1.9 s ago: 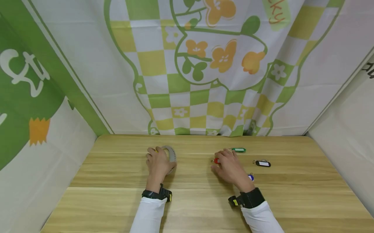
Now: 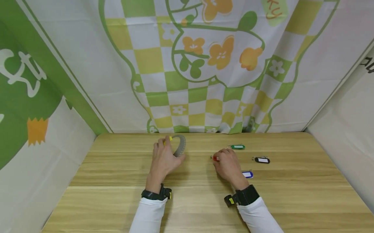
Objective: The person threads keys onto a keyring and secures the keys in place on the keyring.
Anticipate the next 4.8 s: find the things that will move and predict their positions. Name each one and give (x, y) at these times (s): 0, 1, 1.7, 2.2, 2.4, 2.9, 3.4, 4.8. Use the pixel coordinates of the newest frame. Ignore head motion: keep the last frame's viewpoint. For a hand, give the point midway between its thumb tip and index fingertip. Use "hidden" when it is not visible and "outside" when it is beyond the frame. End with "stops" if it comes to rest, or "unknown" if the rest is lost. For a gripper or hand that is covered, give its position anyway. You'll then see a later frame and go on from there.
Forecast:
perforated metal keyring with yellow handle: (175, 146) (177, 145) (181, 148) (186, 149) (189, 150) (196, 153) (199, 156) (201, 158)
key with red tag: (215, 158) (219, 154) (222, 154) (218, 152) (217, 153) (216, 156) (216, 159) (214, 162)
left hand: (171, 144) (173, 143) (175, 146) (179, 148) (182, 148) (190, 151) (192, 154) (195, 157)
right hand: (208, 159) (212, 151) (216, 148) (214, 144) (214, 145) (211, 148) (210, 150) (209, 152)

